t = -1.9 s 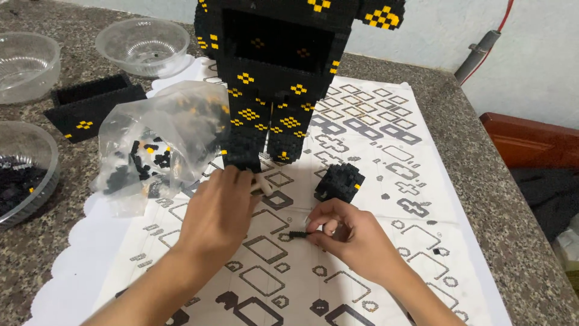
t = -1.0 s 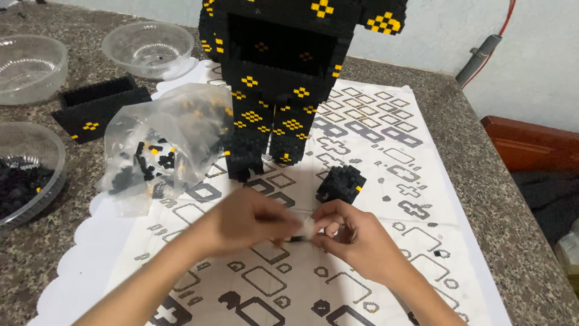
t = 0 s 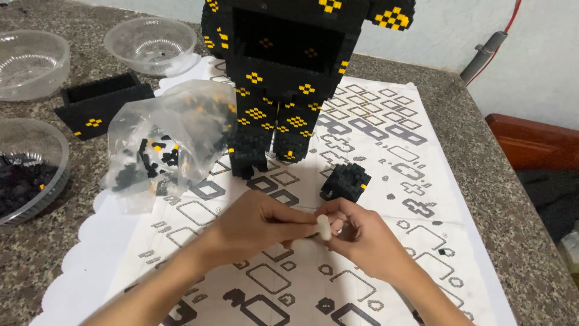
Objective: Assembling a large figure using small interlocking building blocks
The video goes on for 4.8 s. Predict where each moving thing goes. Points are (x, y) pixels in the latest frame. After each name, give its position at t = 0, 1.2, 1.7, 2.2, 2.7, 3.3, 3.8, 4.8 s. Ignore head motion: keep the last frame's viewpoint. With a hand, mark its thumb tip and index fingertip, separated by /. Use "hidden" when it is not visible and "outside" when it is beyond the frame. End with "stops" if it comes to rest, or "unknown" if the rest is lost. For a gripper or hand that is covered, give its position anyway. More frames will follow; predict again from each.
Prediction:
small white plastic mallet: (317, 228) (305, 227) (311, 229) (310, 219) (295, 205) (265, 207) stops
left hand: (313, 230)/(326, 220) (304, 227)/(311, 227) (307, 234)/(312, 230) (305, 224)/(316, 219) (292, 200)/(298, 194) (151, 121)/(147, 139) (150, 146)/(161, 150) (105, 178)/(145, 158)
right hand: (319, 235)/(318, 220) (319, 236)/(314, 221) (321, 237)/(315, 216) (320, 237)/(315, 216) (318, 236)/(313, 220) (317, 239)/(316, 239) (318, 239)/(335, 245) (315, 240)/(314, 238)

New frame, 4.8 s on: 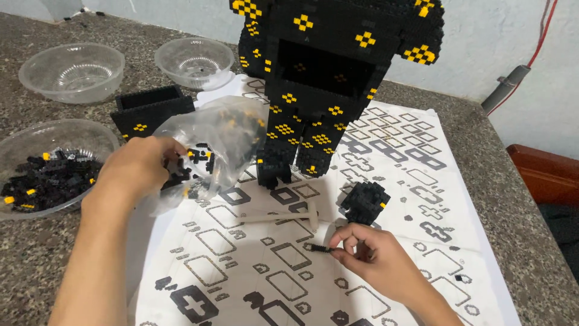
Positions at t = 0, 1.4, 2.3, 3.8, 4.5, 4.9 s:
left hand: (148, 176)/(182, 161) (179, 202)/(200, 181) (172, 172)/(199, 170) (182, 179)/(201, 178) (172, 178)/(198, 174) (183, 185)/(198, 181)

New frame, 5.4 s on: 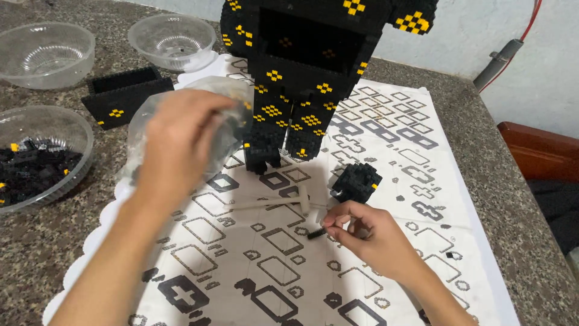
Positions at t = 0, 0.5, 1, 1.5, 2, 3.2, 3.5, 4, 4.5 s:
thin strip of black blocks: (318, 233) (314, 235) (324, 230) stops
left hand: (226, 116)/(233, 106) (315, 212)/(330, 213) (322, 226)/(333, 207) (324, 219)/(329, 206) stops
right hand: (331, 229)/(325, 224) (322, 240)/(323, 233) (331, 226)/(334, 214) (327, 229)/(324, 210) (327, 230)/(325, 203) stops

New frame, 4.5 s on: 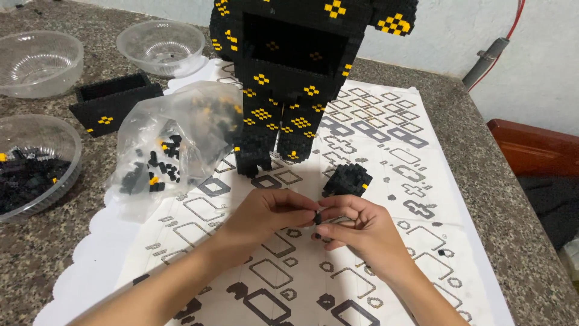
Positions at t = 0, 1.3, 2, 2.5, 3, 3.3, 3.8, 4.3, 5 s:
small white plastic mallet: hidden hidden hidden (287, 201) (305, 212) (312, 207) (314, 227) (312, 228) (304, 230)
thin strip of black blocks: (318, 227) (317, 229) (314, 233) (309, 236) (306, 237) (301, 234) (310, 236) stops
left hand: (313, 216)/(318, 209) (312, 218)/(317, 214) (312, 213)/(315, 216) (278, 201)/(284, 196) (299, 214)/(306, 215) (304, 210)/(306, 210) (306, 228)/(304, 240) (304, 229)/(308, 234) (305, 239)/(288, 250)
right hand: (320, 228)/(316, 205) (317, 230)/(316, 208) (317, 234)/(313, 207) (310, 243)/(317, 228) (318, 235)/(314, 217) (315, 237)/(315, 230) (315, 243)/(311, 225) (321, 242)/(313, 222) (320, 234)/(311, 226)

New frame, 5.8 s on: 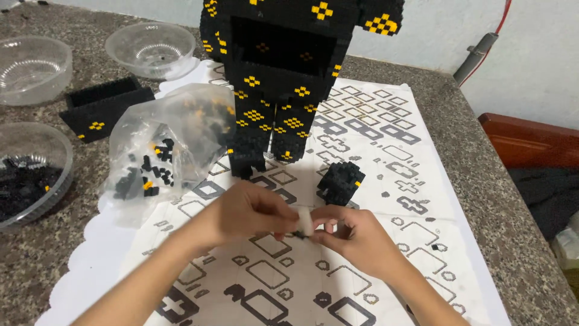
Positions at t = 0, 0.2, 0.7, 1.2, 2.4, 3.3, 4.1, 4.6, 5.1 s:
small white plastic mallet: (300, 221) (305, 228) (297, 230) (300, 231) (283, 191) stops
thin strip of black blocks: (299, 235) (302, 236) (302, 237) hidden (314, 243) (308, 235) (303, 225) (301, 230) (291, 230)
left hand: (296, 225)/(299, 228) (300, 231)/(305, 232) (309, 229)/(302, 236) (294, 237)/(298, 239) (299, 229)/(301, 221) (308, 227)/(315, 219) (291, 225)/(301, 218) (287, 232)/(295, 231) (279, 226)/(279, 224)
right hand: (313, 234)/(305, 224) (318, 232)/(307, 220) (314, 234)/(306, 220) (319, 234)/(307, 220) (316, 230)/(307, 206) (310, 235)/(306, 212) (315, 225)/(308, 218) (314, 228)/(309, 220) (303, 236)/(301, 228)

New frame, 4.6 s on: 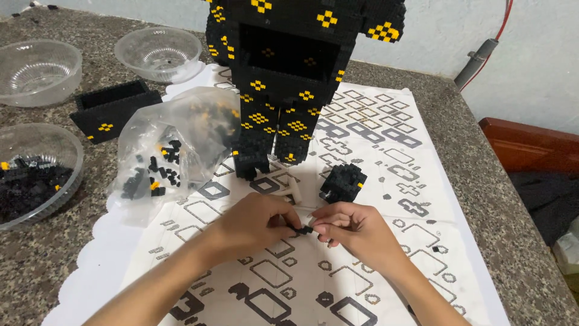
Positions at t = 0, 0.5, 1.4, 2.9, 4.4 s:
left hand: (291, 231)/(298, 231) (283, 226)/(283, 224) (155, 168)/(177, 154) (311, 228)/(312, 221) (308, 214)/(308, 206)
right hand: (317, 228)/(312, 221) (306, 235)/(305, 228) (310, 230)/(303, 223) (316, 226)/(313, 205) (315, 230)/(313, 202)

